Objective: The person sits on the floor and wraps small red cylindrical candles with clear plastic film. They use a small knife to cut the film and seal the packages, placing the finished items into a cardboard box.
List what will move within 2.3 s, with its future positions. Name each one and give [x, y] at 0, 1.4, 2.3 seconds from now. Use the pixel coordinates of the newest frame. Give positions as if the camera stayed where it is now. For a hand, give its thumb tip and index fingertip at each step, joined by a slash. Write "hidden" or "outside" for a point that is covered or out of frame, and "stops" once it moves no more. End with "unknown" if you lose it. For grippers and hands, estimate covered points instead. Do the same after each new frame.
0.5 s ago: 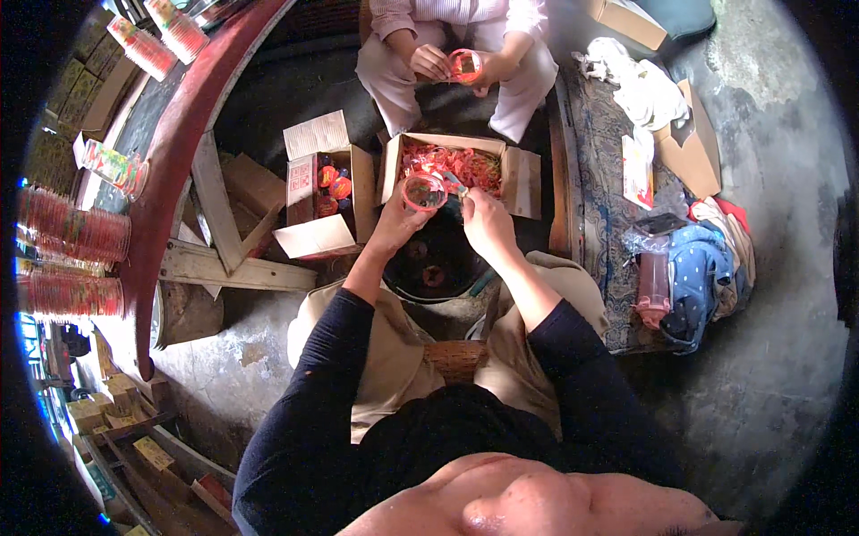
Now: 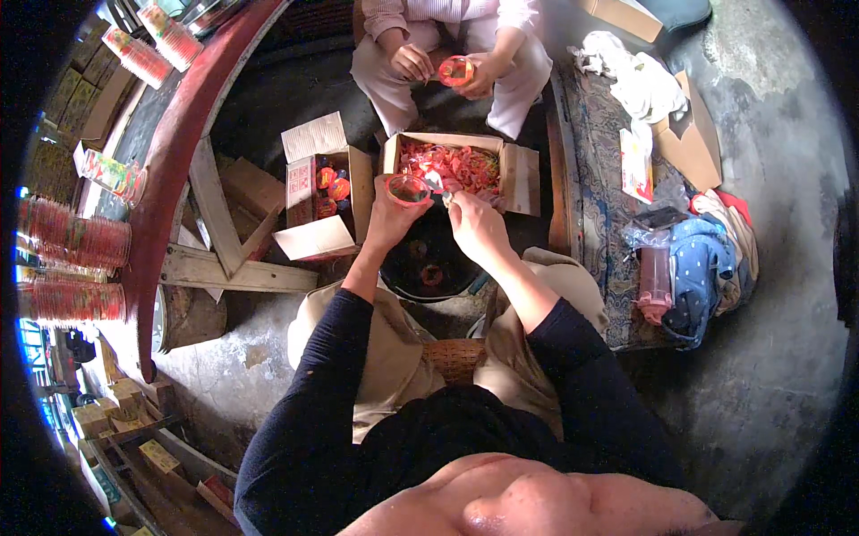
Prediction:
left hand: [427, 204]/[400, 176] [428, 204]/[410, 189] [436, 207]/[430, 189]

